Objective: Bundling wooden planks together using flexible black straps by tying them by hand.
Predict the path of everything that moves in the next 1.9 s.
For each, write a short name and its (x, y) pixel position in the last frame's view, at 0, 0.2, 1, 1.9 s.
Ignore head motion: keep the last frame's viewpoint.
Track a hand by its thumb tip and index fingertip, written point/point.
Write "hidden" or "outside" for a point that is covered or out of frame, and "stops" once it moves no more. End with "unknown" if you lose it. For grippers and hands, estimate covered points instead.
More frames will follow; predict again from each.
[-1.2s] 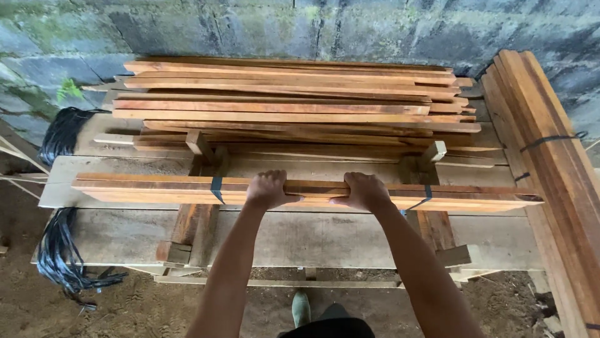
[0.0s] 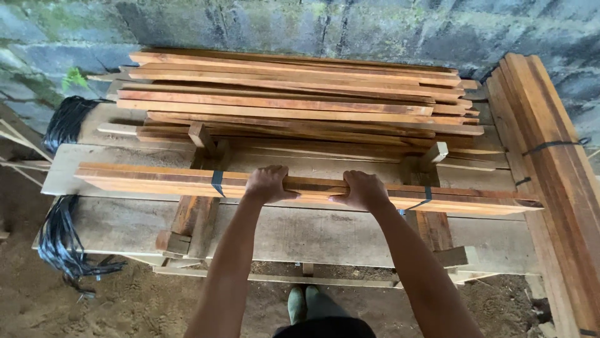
left hand: (296, 199)/(282, 179) (291, 198)/(283, 179) (290, 196)/(283, 177) (193, 199)/(184, 174)
right hand: (335, 201)/(349, 185) (336, 200)/(349, 185) (324, 198)/(335, 182) (272, 204)/(286, 188)

